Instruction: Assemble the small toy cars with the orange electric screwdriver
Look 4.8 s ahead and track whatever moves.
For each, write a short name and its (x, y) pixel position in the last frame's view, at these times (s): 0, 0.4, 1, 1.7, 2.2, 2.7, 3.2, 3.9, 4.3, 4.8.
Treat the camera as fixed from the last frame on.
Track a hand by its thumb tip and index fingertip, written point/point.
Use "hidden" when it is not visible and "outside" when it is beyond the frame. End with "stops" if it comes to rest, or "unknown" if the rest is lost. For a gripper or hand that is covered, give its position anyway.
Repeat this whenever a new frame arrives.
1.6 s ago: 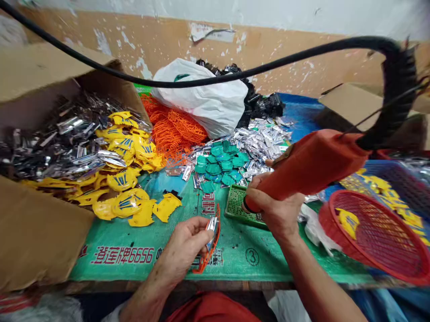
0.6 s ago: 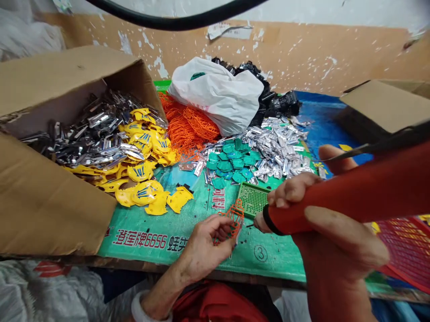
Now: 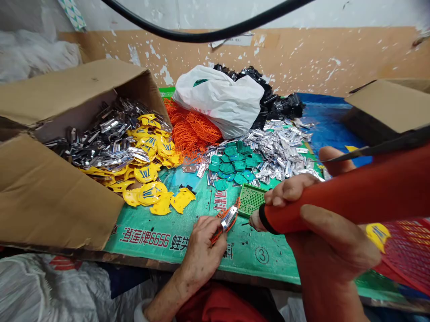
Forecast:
orange electric screwdriver: (353, 197) (322, 183) (313, 186) (304, 184) (302, 186) (307, 190) (316, 190) (353, 127) (346, 97) (346, 97)
orange toy car frame: (225, 224) (223, 224) (225, 221) (223, 220) (222, 222) (223, 219) (222, 217) (214, 204) (227, 202) (240, 246)
left hand: (225, 230)/(231, 233) (226, 231)/(231, 239) (228, 227)/(229, 232) (226, 225)/(228, 232) (225, 228)/(225, 238) (225, 229)/(228, 238) (222, 227)/(225, 234) (220, 227)/(226, 226) (236, 247)/(240, 237) (219, 245)/(227, 235)
right hand: (302, 205)/(332, 151) (257, 196)/(285, 147) (256, 197)/(289, 146) (250, 197)/(276, 152) (247, 200)/(270, 161) (242, 206)/(269, 166) (249, 207)/(276, 166) (282, 175)/(347, 146) (232, 209)/(231, 196) (225, 229)/(216, 222)

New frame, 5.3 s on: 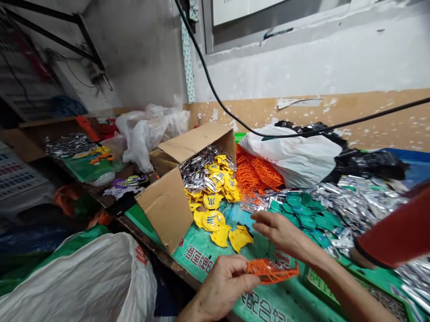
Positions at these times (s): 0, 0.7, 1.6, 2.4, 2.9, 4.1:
orange toy car frame: (271, 270) (234, 244) (277, 271) (285, 272) (287, 272) (308, 282)
silver toy car side piece: hidden hidden (282, 245) (294, 270) (291, 283) hidden
left hand: (261, 282)/(261, 296) (231, 250)/(231, 261) (270, 275)/(274, 278) (280, 272)/(279, 272) (277, 277)/(288, 283) (285, 302)/(307, 304)
right hand: (253, 223)/(248, 222) (208, 188)/(211, 183) (289, 247)/(289, 249) (305, 270)/(307, 271) (301, 284)/(300, 287) (336, 318)/(318, 314)

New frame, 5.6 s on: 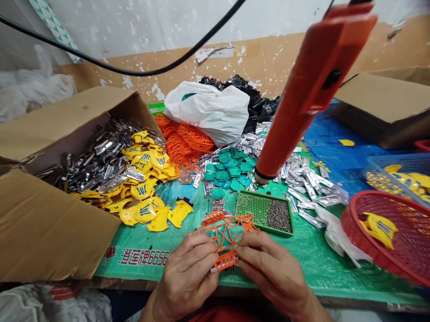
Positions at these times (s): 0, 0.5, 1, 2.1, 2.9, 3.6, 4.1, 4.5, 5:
orange electric screwdriver: (306, 94) (306, 94) (306, 94) (306, 94) (306, 94) (295, 152) (285, 157) (287, 158) (285, 160)
orange toy car frame: (226, 238) (226, 239) (225, 244) (226, 255) (214, 247) (217, 238) (219, 240) stops
silver toy car side piece: (218, 267) (220, 269) hidden (229, 275) (213, 239) (214, 234) (216, 236) (217, 236) (220, 237)
left hand: (212, 260)/(224, 260) (213, 261)/(226, 262) (216, 267)/(227, 268) (225, 271)/(229, 287) (215, 245)/(223, 250) (217, 238)/(226, 237) (219, 241)/(226, 241) (219, 241)/(226, 242) (220, 241)/(230, 240)
right hand: (240, 261)/(232, 255) (242, 264)/(233, 256) (238, 263)/(233, 259) (239, 271)/(237, 282) (307, 128)/(282, 133) (250, 173)/(262, 150) (243, 176)/(254, 157) (244, 178)/(255, 157) (243, 182)/(253, 156)

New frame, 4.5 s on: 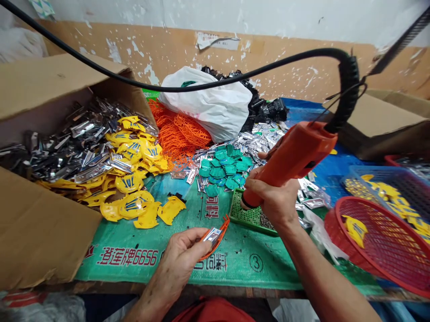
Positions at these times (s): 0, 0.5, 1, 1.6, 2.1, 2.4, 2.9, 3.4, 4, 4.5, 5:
orange electric screwdriver: (292, 161) (290, 163) (323, 179) (296, 203) (293, 202) (293, 206) (323, 184) (298, 163) (297, 167) (332, 160) (314, 199)
orange toy car frame: (215, 239) (217, 239) (218, 242) (214, 253) (214, 253) (215, 254) (215, 240) (215, 237) (219, 231) (221, 227) (218, 227)
silver toy car side piece: (212, 235) (215, 236) (216, 237) (217, 242) (218, 242) (217, 243) (212, 236) (213, 232) (214, 231) (216, 230) (220, 234)
left hand: (215, 241)/(220, 241) (215, 240)/(225, 239) (220, 243)/(227, 241) (222, 246)/(227, 249) (221, 249)/(229, 253) (221, 249)/(226, 253) (219, 241)/(224, 238) (218, 238)/(225, 232) (214, 235)/(211, 215) (216, 238)/(218, 224) (223, 251)/(224, 228)
right hand: (246, 177)/(258, 156) (245, 182)/(257, 155) (285, 183)/(302, 140) (257, 228)/(262, 161) (250, 230)/(253, 170) (233, 237)/(242, 182) (266, 196)/(284, 144) (249, 185)/(259, 174) (246, 188)/(257, 174) (270, 182)/(282, 157) (302, 207)/(296, 146)

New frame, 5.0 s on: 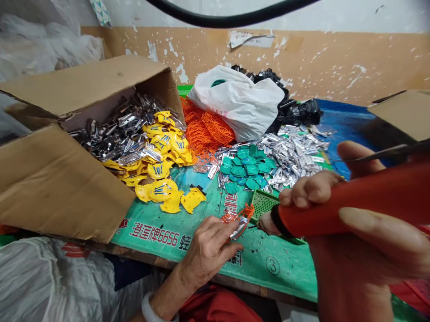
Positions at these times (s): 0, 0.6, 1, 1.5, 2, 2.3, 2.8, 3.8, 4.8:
orange electric screwdriver: (363, 201) (338, 198) (328, 195) (326, 196) (324, 203) (335, 212) (336, 211) (346, 207) (316, 169)
silver toy car side piece: (239, 229) (238, 222) (240, 221) (239, 220) (239, 221) (240, 222) (237, 219) (235, 230) (235, 225)
left hand: (241, 245)/(244, 223) (239, 236)/(237, 222) (241, 236)/(240, 228) (241, 236)/(240, 225) (241, 234)/(241, 227) (237, 233)/(240, 231) (238, 232)/(237, 230) (239, 237)/(240, 234) (235, 237)/(238, 228)
right hand: (351, 205)/(345, 146) (312, 208)/(319, 153) (302, 205)/(308, 155) (300, 209)/(308, 155) (290, 215)/(304, 161) (277, 224)/(295, 171) (279, 214)/(305, 168) (267, 215)/(287, 174) unknown

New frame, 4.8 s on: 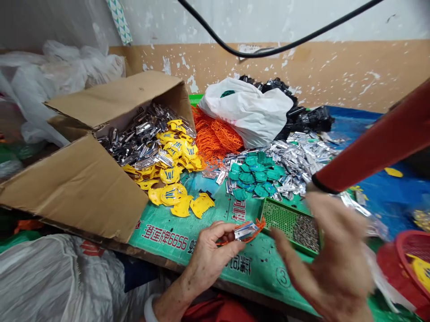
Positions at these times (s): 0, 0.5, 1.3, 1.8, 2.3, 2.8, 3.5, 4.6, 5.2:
orange toy car frame: (245, 233) (215, 240) (201, 241) (207, 234) (215, 225) (214, 219) (216, 220) (225, 265) (224, 267)
silver toy car side piece: (245, 232) (226, 227) (190, 249) hidden hidden hidden hidden (210, 259) (210, 261)
yellow toy car hood: (202, 205) (202, 205) (204, 194) (212, 212) (223, 220) (254, 228) (251, 229) (234, 227) (234, 228)
left hand: (245, 244)/(248, 235) (206, 227)/(210, 212) (195, 228)/(199, 216) (210, 223)/(212, 204) (217, 230)/(228, 210) (231, 241)/(247, 221) (242, 249)/(252, 229) (231, 223)/(233, 233) (238, 234)/(241, 235)

